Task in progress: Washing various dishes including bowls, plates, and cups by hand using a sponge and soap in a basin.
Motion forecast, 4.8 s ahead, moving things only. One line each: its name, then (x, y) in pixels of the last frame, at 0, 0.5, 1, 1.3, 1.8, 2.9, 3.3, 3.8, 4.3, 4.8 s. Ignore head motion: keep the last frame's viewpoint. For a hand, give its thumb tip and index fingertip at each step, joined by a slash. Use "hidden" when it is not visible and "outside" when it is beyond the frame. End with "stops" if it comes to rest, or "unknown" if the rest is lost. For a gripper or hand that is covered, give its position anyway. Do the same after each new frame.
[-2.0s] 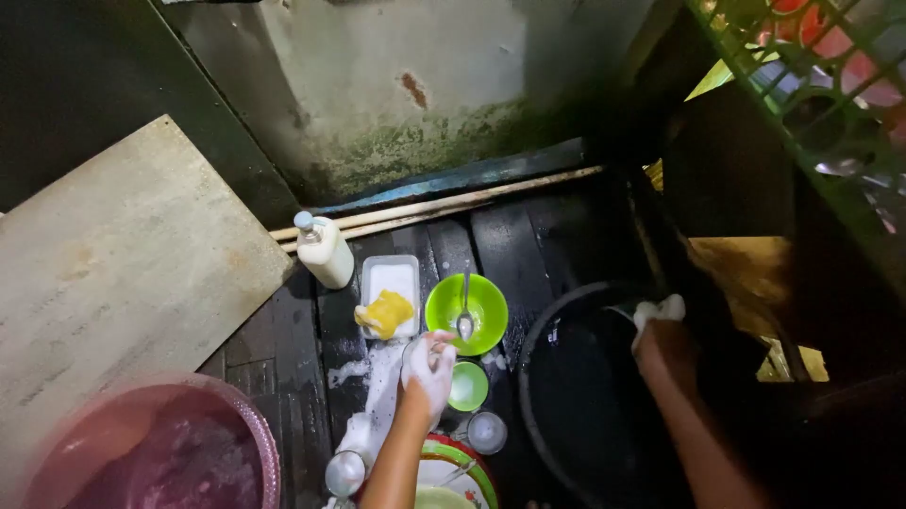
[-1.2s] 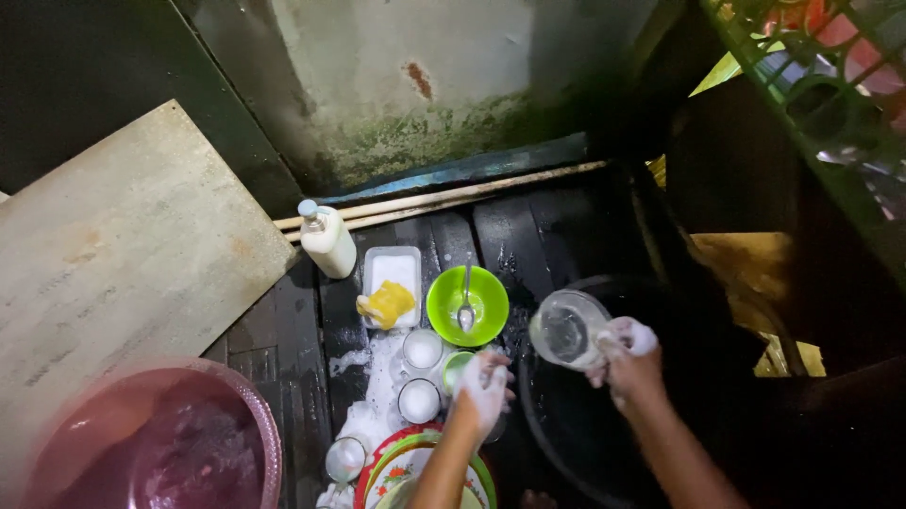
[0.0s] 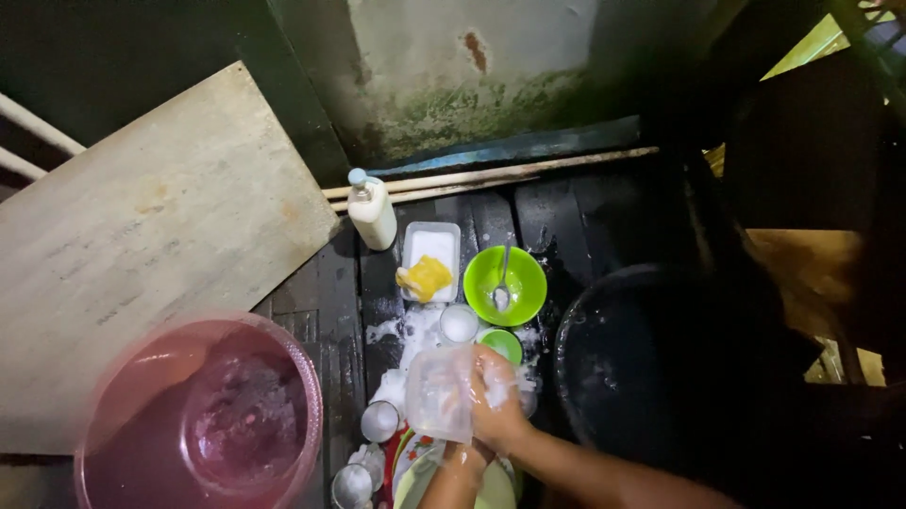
clear plastic water scoop: (443, 392) (458, 369) (569, 302) (654, 327) (614, 354) (576, 301) (570, 277) (598, 265) (654, 331) (627, 335)
metal spoon: (503, 280) (503, 280) (503, 280) (503, 280) (503, 280) (505, 269) (502, 295) (502, 295) (467, 270) (463, 269)
left hand: (476, 393)/(479, 381) (489, 386)/(490, 371) (460, 339)/(465, 376) (465, 339)/(462, 318) (472, 292)/(476, 290) (507, 273)/(513, 271) (493, 294)/(496, 286) (494, 289)/(483, 281) (484, 280)/(462, 287) (469, 309)/(460, 290)
right hand: (465, 361)/(458, 362) (496, 352)/(488, 346) (605, 317)/(603, 306) (664, 352)/(687, 325) (641, 347)/(626, 329) (605, 301)/(602, 271) (587, 287)/(598, 244) (618, 277)/(631, 236) (676, 332)/(677, 315) (634, 359)/(649, 320)

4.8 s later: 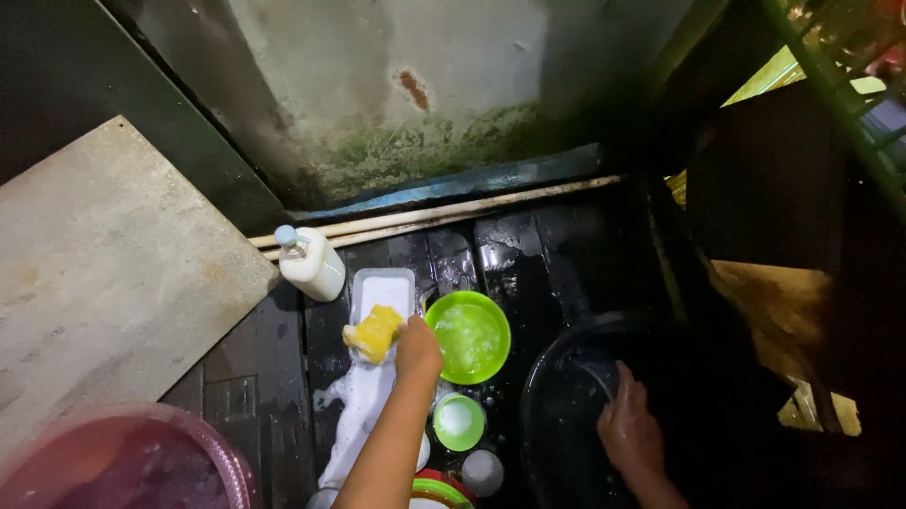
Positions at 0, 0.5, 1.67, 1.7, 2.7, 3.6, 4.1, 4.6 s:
clear plastic water scoop: (596, 379) (591, 393) (562, 332) (555, 332) (615, 362) (554, 345) (578, 346) (598, 380)
bright green plastic bowl: (467, 336) (471, 325) (488, 335) (486, 335) (483, 325) (480, 344) (473, 343) (432, 348)
metal spoon: (422, 310) (421, 316) hidden hidden (409, 295) hidden hidden hidden
left hand: (430, 351)/(419, 331) (447, 330)/(426, 326) (467, 339)/(450, 334) (468, 338)/(450, 334) (450, 335)/(430, 326) (452, 351)/(432, 352) (434, 346)/(413, 329) (392, 364)/(375, 339)
right hand: (604, 406)/(617, 362) (600, 418)/(616, 368) (588, 339)/(597, 296) (582, 339)/(589, 295) (618, 387)/(633, 337) (575, 347)/(584, 313) (612, 345)/(612, 332) (578, 395)/(626, 354)

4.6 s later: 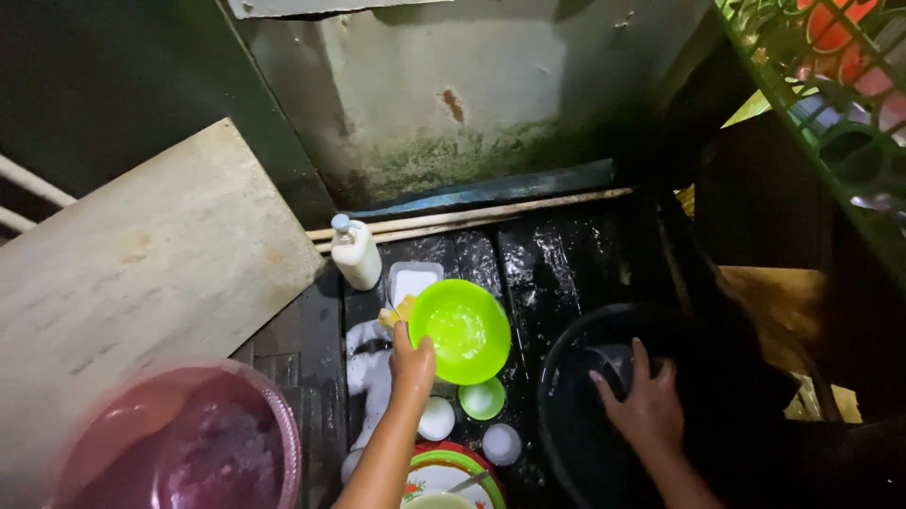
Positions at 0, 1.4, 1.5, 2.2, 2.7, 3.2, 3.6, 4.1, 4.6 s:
clear plastic water scoop: (612, 369) (620, 390) stops
bright green plastic bowl: (459, 331) (522, 305) (522, 299) (520, 307) (516, 316) (498, 321) (425, 342) (350, 331) (338, 341)
metal spoon: hidden hidden (356, 412) (414, 410) (379, 397) (389, 406) stops
yellow sponge: (398, 312) (398, 312) (398, 312) (398, 312) (398, 312) (398, 312) (398, 312) (419, 317) (418, 315)
left hand: (423, 342)/(408, 321) (354, 409)/(375, 420) (351, 414)/(372, 416) (412, 429)/(416, 430) (371, 417)/(380, 416) (370, 408)/(368, 414) (400, 345)/(394, 312) (312, 333)/(313, 334) (289, 368)/(302, 365)
right hand: (592, 373)/(638, 339) (553, 335)/(512, 298) (550, 320)/(512, 292) (555, 312)/(553, 272) (561, 321)/(549, 289) (545, 323)/(532, 293) (458, 321)/(442, 297) (419, 332)/(420, 315) (422, 336)/(418, 328)

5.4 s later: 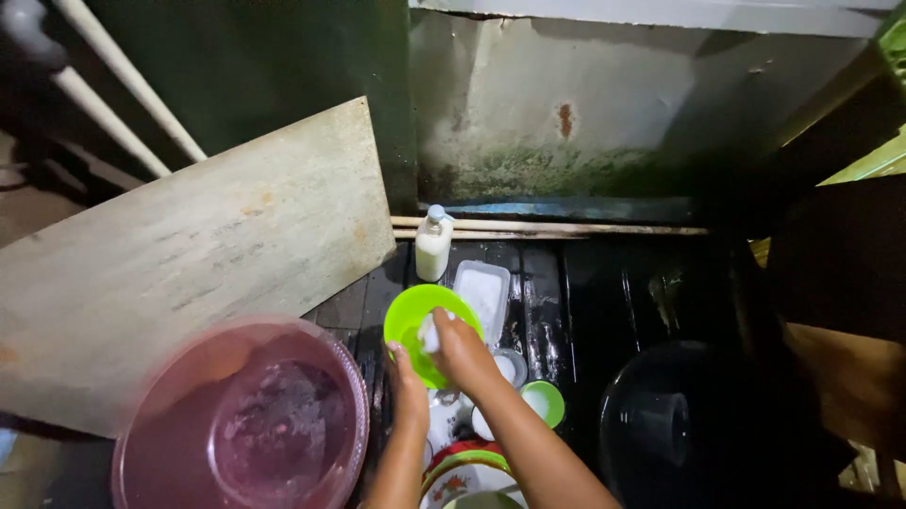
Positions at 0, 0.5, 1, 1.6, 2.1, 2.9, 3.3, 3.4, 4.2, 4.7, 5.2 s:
bright green plastic bowl: (429, 334) (429, 359) (435, 352) (419, 348) (416, 350) (418, 354) (412, 337) (396, 334) (383, 324) (400, 338) (411, 337)
yellow sponge: (430, 332) (444, 341) (410, 336) (415, 384) (429, 325) (438, 319) (412, 349) (415, 332) (401, 320) (419, 296) (473, 330)
left hand: (391, 346)/(390, 334) (386, 373)/(386, 358) (388, 367)/(391, 365) (375, 359)/(371, 349) (379, 357)/(375, 348) (385, 361)/(381, 351) (395, 363)/(380, 334) (402, 364)/(383, 331) (371, 334)/(366, 302) (370, 358)/(367, 340) (352, 352)/(350, 343)
right hand: (436, 356)/(436, 322) (453, 377)/(424, 347) (420, 350)/(408, 339) (419, 407)/(389, 371) (427, 327)/(443, 312) (442, 342)/(431, 339) (399, 369)/(393, 344) (404, 351)/(402, 320) (402, 365)/(385, 350) (407, 308)/(407, 289) (468, 316)/(462, 322)

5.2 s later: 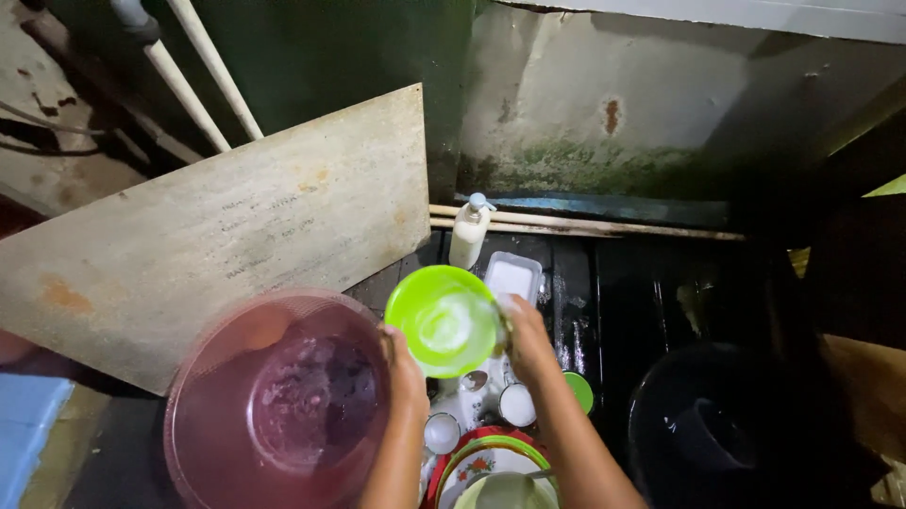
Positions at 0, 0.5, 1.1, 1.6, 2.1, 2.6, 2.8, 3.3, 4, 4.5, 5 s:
bright green plastic bowl: (442, 321) (484, 325) (459, 322) (461, 342) (465, 328) (424, 295) (432, 308) (483, 362) (488, 371) (478, 375) (485, 384)
yellow sponge: (503, 318) (540, 312) (466, 318) (465, 311) (491, 293) (451, 314) (467, 294) (486, 305) (528, 335) (512, 336) (483, 353)
left hand: (386, 330)/(382, 323) (512, 377)/(481, 321) (441, 326)/(454, 317) (445, 328)/(450, 312) (431, 331)/(433, 314) (432, 324)/(410, 297) (425, 333)/(412, 310) (456, 345)/(461, 335) (452, 338)/(463, 327) (439, 339)/(442, 356) (456, 349)/(455, 369)
right hand: (499, 304)/(492, 309) (521, 312)/(529, 307) (464, 347)/(467, 311) (458, 338)/(455, 315) (497, 313)/(491, 284) (434, 347)/(445, 321) (467, 320)/(473, 292) (490, 318)/(479, 302) (524, 315)/(520, 339) (510, 336)/(503, 332) (475, 363)/(481, 352)

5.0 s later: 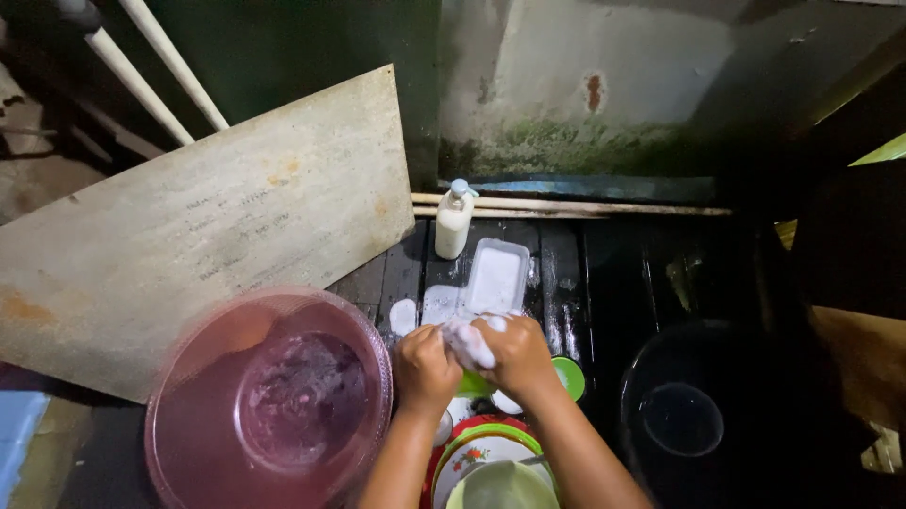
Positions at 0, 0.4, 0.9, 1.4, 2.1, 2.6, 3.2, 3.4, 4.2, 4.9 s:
bright green plastic bowl: (474, 370) (470, 346) (468, 346) (540, 292) (572, 302) (529, 294) (514, 443) (506, 469) outside outside
metal spoon: hidden hidden hidden (458, 369) (441, 382) (454, 344) (406, 334) (428, 349) (495, 420) (507, 425)
yellow sponge: (471, 339) (528, 314) (534, 316) (577, 303) (562, 325) (524, 336) (472, 468) (456, 496) (540, 426) (541, 400)
left hand: (444, 336)/(444, 357) (417, 320)/(434, 334) (394, 303)/(425, 329) (451, 349)/(450, 348) (448, 373)/(455, 364) (450, 337)/(462, 341) (400, 332)/(401, 318) (437, 374)/(418, 335) (477, 462)/(507, 445) (497, 446)/(504, 437)
right hand: (463, 349)/(469, 338) (517, 315)/(518, 319) (520, 312)/(519, 316) (560, 318)/(557, 289) (565, 341)/(557, 319) (523, 355)/(515, 324) (488, 483)/(484, 462) outside/(588, 506) (566, 414)/(564, 393) (538, 418)/(538, 388)

